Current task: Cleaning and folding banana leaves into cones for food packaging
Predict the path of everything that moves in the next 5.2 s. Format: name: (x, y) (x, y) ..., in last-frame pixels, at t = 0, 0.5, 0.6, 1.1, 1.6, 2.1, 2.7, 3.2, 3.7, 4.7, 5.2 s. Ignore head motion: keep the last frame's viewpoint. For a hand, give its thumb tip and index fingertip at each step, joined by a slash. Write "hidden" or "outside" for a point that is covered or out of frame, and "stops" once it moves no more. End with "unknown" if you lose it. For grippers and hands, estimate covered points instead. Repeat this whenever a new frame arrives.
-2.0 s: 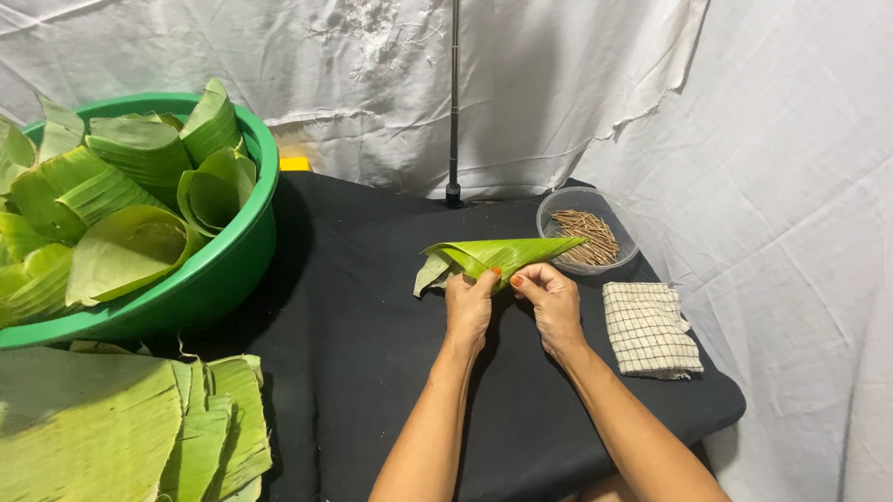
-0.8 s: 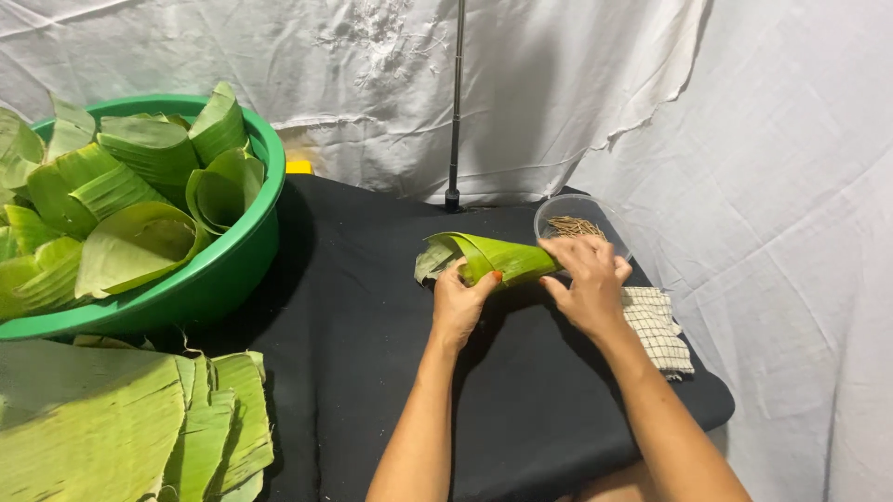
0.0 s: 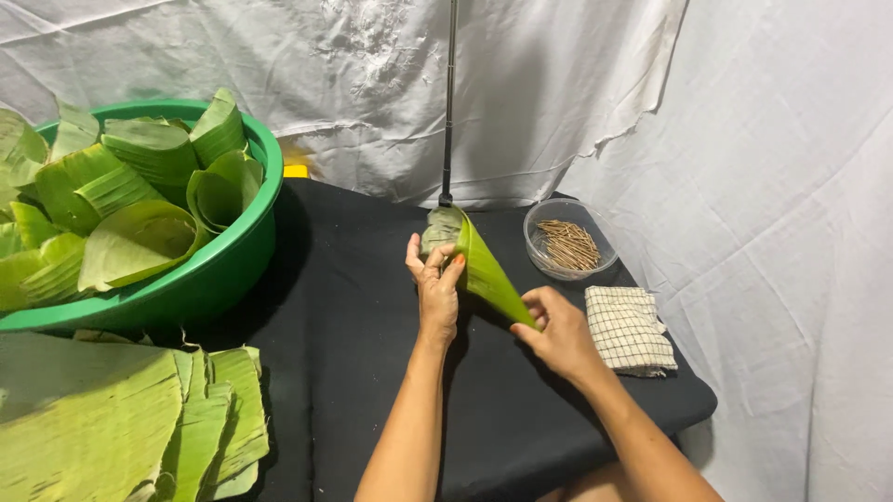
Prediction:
rolled banana leaf cone with ragged rim: (484, 273) (481, 292) (473, 296) (455, 328) (467, 325) (463, 289) (458, 285) (445, 299) (469, 298) (433, 357) (416, 362)
left hand: (462, 258)/(459, 252) (472, 274)/(414, 255) (480, 288)/(423, 262) (471, 352)/(445, 287) (435, 375)/(441, 314) (415, 349)/(407, 297) (374, 334)/(389, 288) (398, 344)/(395, 301) (378, 322)/(380, 304) (349, 308)/(332, 273) (332, 303)/(315, 273)
right hand: (518, 328)/(523, 299) (482, 348)/(490, 325) (476, 351)/(483, 329) (485, 316)/(507, 281) (487, 293)/(490, 283) (510, 295)/(510, 275) (511, 288)/(490, 278) (543, 261)/(509, 258) (513, 281)/(516, 260) (444, 372)/(448, 310) (452, 363)/(434, 331)

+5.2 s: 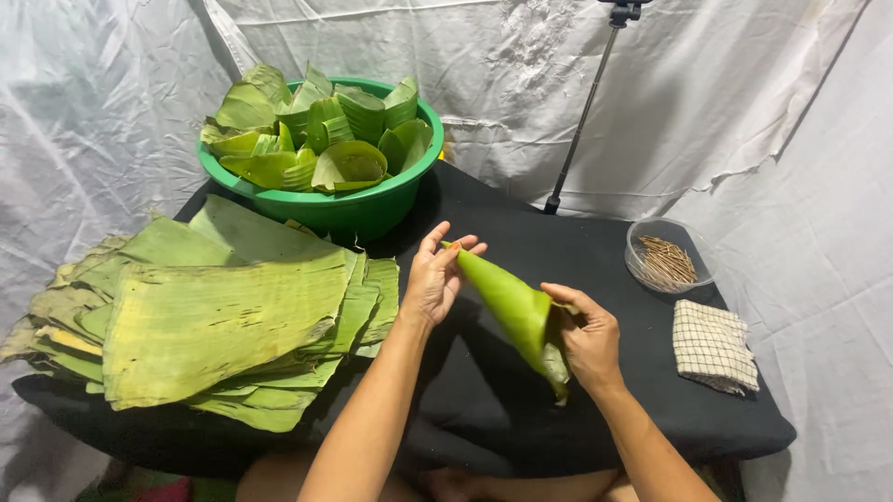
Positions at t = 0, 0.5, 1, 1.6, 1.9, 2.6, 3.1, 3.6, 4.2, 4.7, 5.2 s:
rolled banana leaf cone with ragged rim: (516, 310) (485, 301) (428, 299) (332, 292) (404, 228) (449, 145) (455, 151) (417, 130) (400, 148) stops
wide-mouthed banana leaf cone: (349, 166) (349, 166) (349, 166) (349, 166) (349, 166) (349, 166) (349, 166) (349, 166) (345, 168) (326, 157) (338, 166)
dark green banana leaf cone: (405, 145) (405, 145) (405, 145) (405, 145) (405, 145) (407, 140) (408, 136) (395, 109) (406, 104) stops
left hand: (459, 247)/(448, 224) (419, 237)/(406, 215) (328, 250)/(309, 239) (270, 249)/(229, 238) (358, 177)/(351, 148) (406, 103)/(421, 125) (393, 149)/(393, 147) (381, 131)/(388, 130) (335, 146)/(356, 136) (365, 191)/(381, 175) (332, 233)/(349, 195)
right hand: (549, 315)/(543, 282) (521, 322)/(516, 281) (479, 325)/(469, 289) (368, 324)/(359, 253) (429, 254)/(433, 184) (474, 164)/(468, 142) (486, 171)/(477, 154) (435, 143)/(430, 134) (411, 158)/(420, 165) (414, 190)/(419, 168) (382, 283)/(370, 263)

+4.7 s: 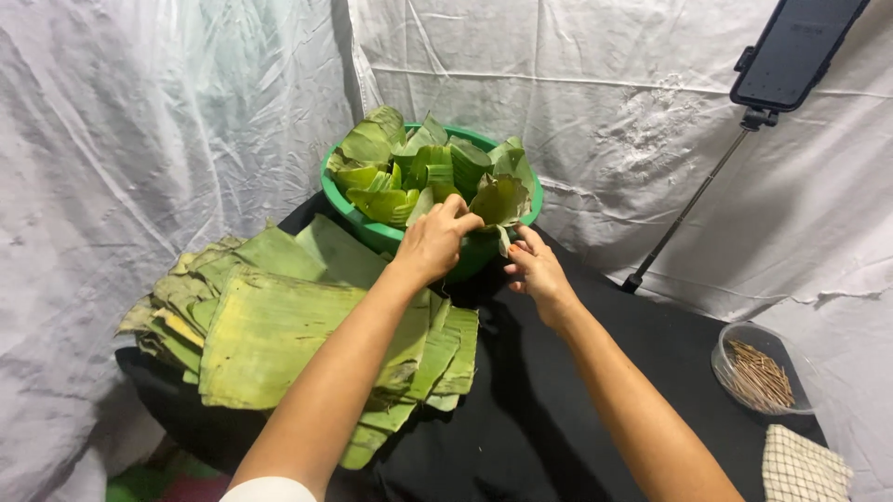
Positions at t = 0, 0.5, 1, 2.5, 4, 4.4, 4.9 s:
flat yellow-green banana leaf sheet: (300, 342) (300, 342) (328, 344) (377, 386) (624, 398) (661, 409) (628, 414)
left hand: (460, 240)/(479, 228) (421, 274)/(448, 242) (317, 344)/(307, 312) (272, 364)/(292, 326) (501, 389)/(515, 343) (537, 394)/(556, 354) (525, 393)/(531, 360)
right hand: (507, 248)/(514, 226) (459, 334)/(450, 310) (421, 390)/(409, 376) (493, 385)/(489, 370) (728, 453)/(721, 436) (757, 473)/(746, 451) (774, 493)/(765, 459)

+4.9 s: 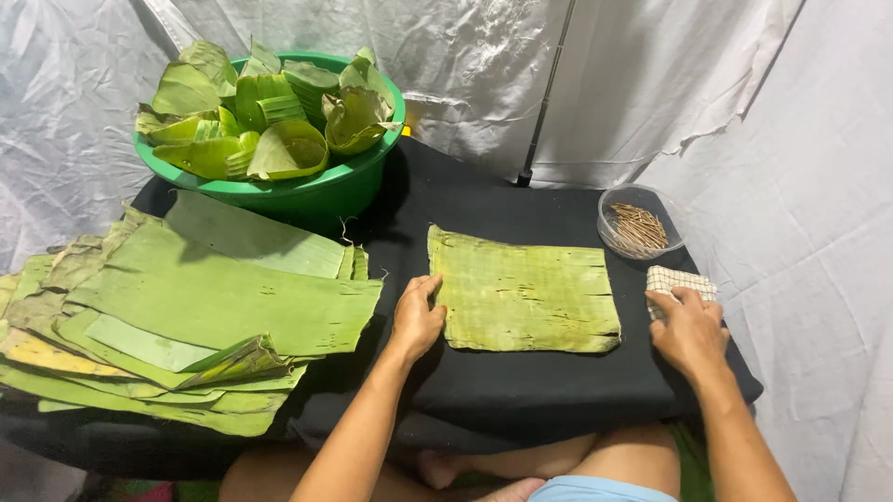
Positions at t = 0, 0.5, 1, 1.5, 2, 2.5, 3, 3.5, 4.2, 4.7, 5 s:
white checkered cloth: (679, 290) (511, 307) (581, 295) (531, 265) (469, 258) (533, 287) (544, 281) (457, 258) (502, 313) (464, 275) (552, 280)
left hand: (440, 307)/(439, 276) (452, 314)/(440, 277) (450, 320)/(440, 281) (451, 322)/(439, 284) (451, 323)/(437, 284) (451, 323)/(436, 285) (587, 319)/(575, 280) (495, 294)/(506, 273) (506, 341)/(524, 319) (480, 298)/(485, 279) (557, 304)/(571, 287)
right hand: (659, 322)/(651, 297) (527, 320)/(510, 300) (583, 315)/(568, 291) (536, 292)/(518, 267) (479, 285)/(460, 263) (540, 279)/(535, 267) (597, 277)/(596, 265) stops

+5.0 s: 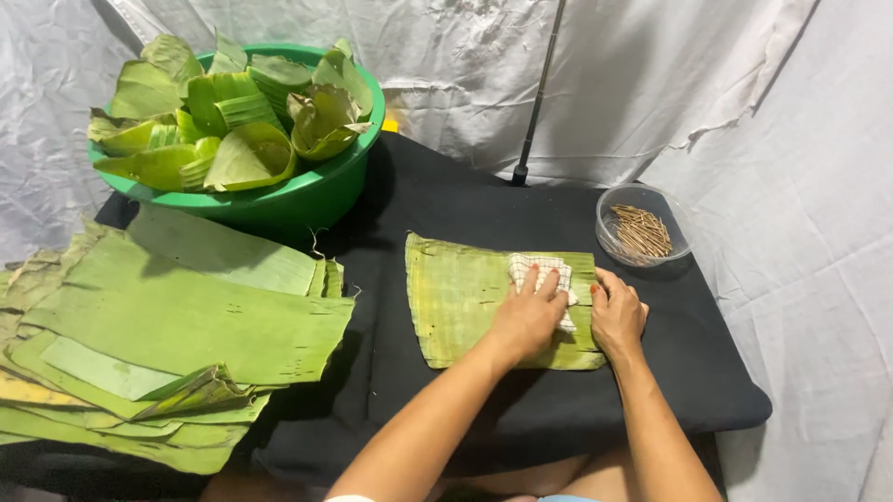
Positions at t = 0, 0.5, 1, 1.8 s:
white checkered cloth: (541, 287) (483, 265) (547, 311) (654, 294)
left hand: (545, 313)/(561, 295) (496, 291)/(504, 272) (486, 333)/(484, 274) (437, 319)/(427, 277)
right hand: (594, 287)/(592, 270) (595, 285)/(592, 268) (600, 286)/(599, 263) (634, 323)/(619, 298)

